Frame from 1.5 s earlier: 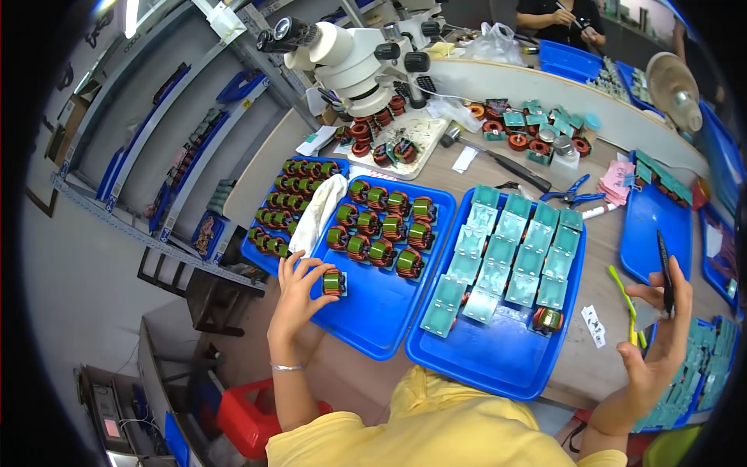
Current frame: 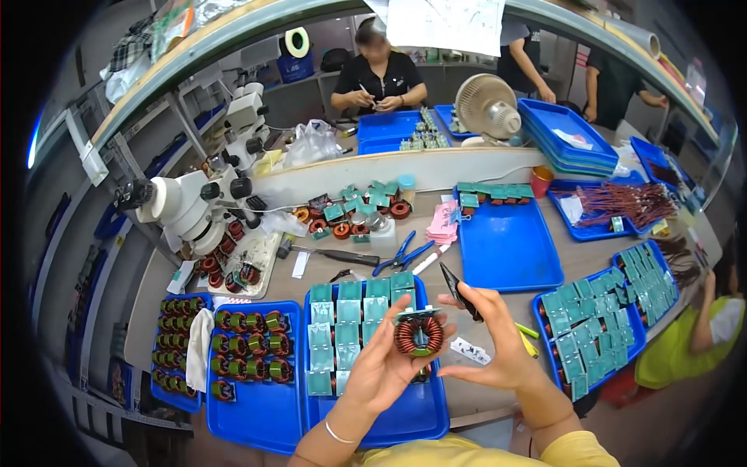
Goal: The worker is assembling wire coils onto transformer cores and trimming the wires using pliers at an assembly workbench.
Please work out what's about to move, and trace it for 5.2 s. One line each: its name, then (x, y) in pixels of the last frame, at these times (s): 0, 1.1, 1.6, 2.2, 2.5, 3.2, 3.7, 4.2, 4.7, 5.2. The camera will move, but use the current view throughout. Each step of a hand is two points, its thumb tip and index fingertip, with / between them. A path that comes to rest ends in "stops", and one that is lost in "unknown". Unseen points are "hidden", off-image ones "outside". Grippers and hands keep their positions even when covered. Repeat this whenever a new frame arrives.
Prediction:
black tweezers: (460, 292) (493, 318) (485, 312) (461, 320) (490, 318) (491, 332) (494, 318) (474, 332) (494, 321) (500, 323)
copper coil on green board: (418, 332) (443, 373) (436, 372) (430, 384) (437, 382) (442, 389) (433, 382) (434, 390) (441, 385) (440, 385)
left hand: (386, 319)/(408, 298) (436, 397)/(425, 338) (437, 397)/(406, 335) (442, 410)/(401, 345) (440, 403)/(422, 345) (444, 409)/(432, 350) (438, 411)/(421, 345) (443, 408)/(425, 352) (440, 408)/(422, 355) (437, 407)/(424, 352)
right hand: (439, 375)/(461, 286) (446, 395)/(489, 312) (442, 397)/(478, 312) (440, 406)/(465, 313) (440, 403)/(492, 307) (441, 410)/(494, 322) (449, 410)/(494, 313) (440, 405)/(473, 323) (445, 404)/(494, 313) (444, 402)/(498, 315)

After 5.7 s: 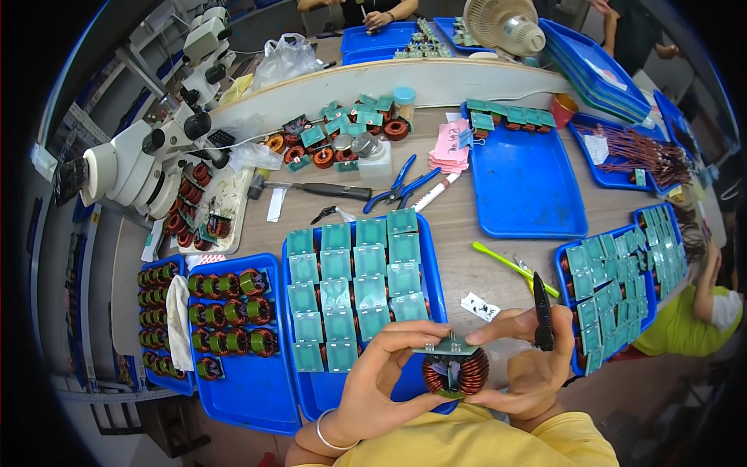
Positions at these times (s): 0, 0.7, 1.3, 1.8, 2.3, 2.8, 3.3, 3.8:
black tweezers: (543, 311) (528, 312) (551, 308) (485, 388) (477, 381) (475, 376) stops
left hand: (449, 401)/(435, 341) (452, 407)/(447, 328) (456, 415)/(453, 335) (456, 404)/(447, 337) (454, 403)/(439, 344) (455, 398)/(439, 343) stops
right hand: (456, 400)/(545, 307) (447, 412)/(540, 301) (476, 414)/(559, 300) (475, 399)/(485, 385) (468, 392)/(477, 381) (469, 386)/(482, 376) stops

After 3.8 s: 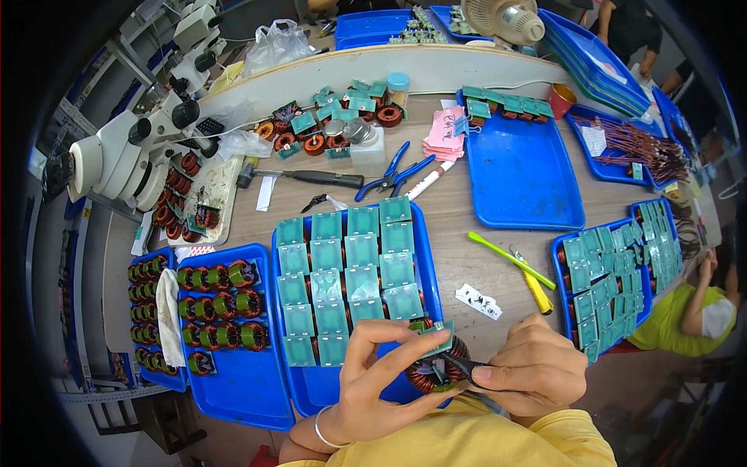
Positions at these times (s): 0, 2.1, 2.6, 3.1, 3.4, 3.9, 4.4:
black tweezers: (470, 370) (463, 370) (463, 365) (465, 361) (519, 357) (495, 306) (478, 268)
copper coil on green board: (438, 360) (436, 361) (435, 358) (435, 356) (438, 357) (453, 361) (441, 329)
left hand: (450, 391)/(438, 338) (448, 384)/(442, 327) (446, 382)/(441, 322) (448, 376)/(439, 321) (453, 389)/(436, 320) (449, 396)/(435, 322) (450, 372)/(438, 326)
right hand: (467, 379)/(479, 374) (471, 389)/(463, 370) (461, 376)/(464, 372) (463, 373)/(465, 367) (493, 379)/(515, 354) (453, 395)/(495, 302) (440, 342)/(477, 257)

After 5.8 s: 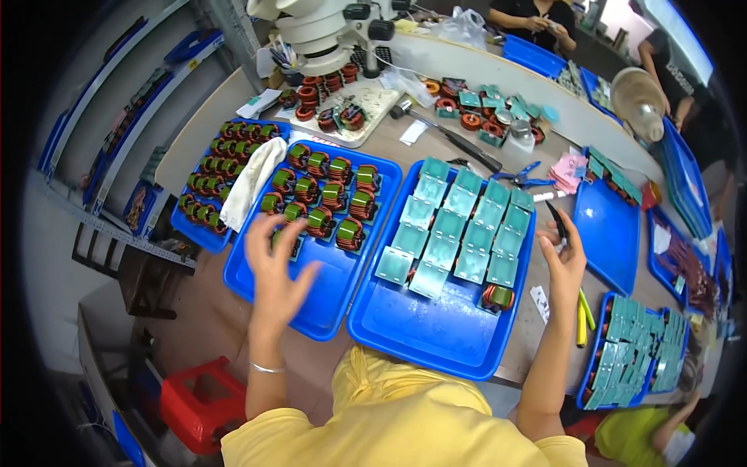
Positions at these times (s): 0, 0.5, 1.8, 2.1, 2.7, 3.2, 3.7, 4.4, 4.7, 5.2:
black tweezers: (558, 225) (558, 223) (586, 259) (592, 265) (600, 277) (595, 272) (575, 314) (562, 307) stops
copper coil on green board: (428, 280) (424, 284) (545, 285) (545, 290) (551, 295) (546, 297) (530, 294) stops
left hand: (310, 265)/(302, 227) (413, 303)/(430, 278) (539, 324)/(541, 256) (527, 325)/(542, 262) (529, 326)/(546, 269) (528, 337)/(536, 270) (526, 327)/(533, 271) (520, 328)/(532, 272) stops
right hand: (540, 241)/(558, 213) (539, 241)/(559, 213) (528, 316)/(590, 251) (529, 327)/(598, 256) (518, 337)/(610, 264) (527, 334)/(597, 264) (552, 319)/(579, 309) (550, 309)/(565, 311) (547, 314)/(566, 299) (549, 311)/(565, 298)

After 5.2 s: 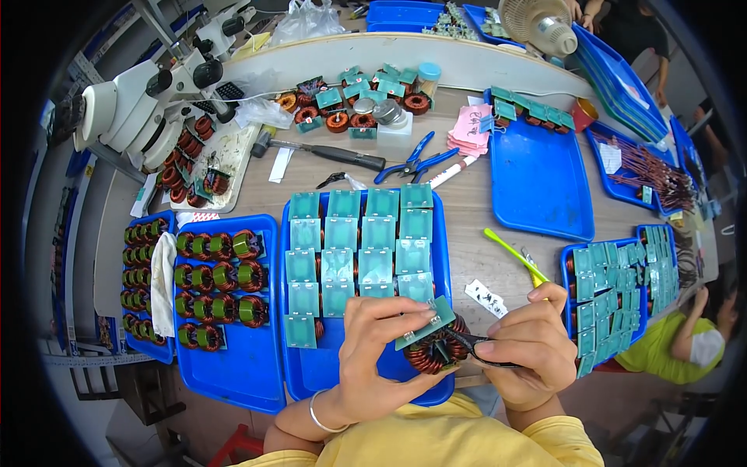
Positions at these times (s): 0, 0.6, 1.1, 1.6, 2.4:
black tweezers: (479, 347) (507, 300) (500, 284) (493, 281) (480, 276)
left hand: (444, 363)/(425, 319) (448, 376)/(417, 288) (444, 356)/(419, 298) (449, 380)/(407, 291) (441, 370)/(419, 285)
right hand: (468, 353)/(477, 346) (489, 347)/(510, 295) (478, 358)/(505, 275) unknown

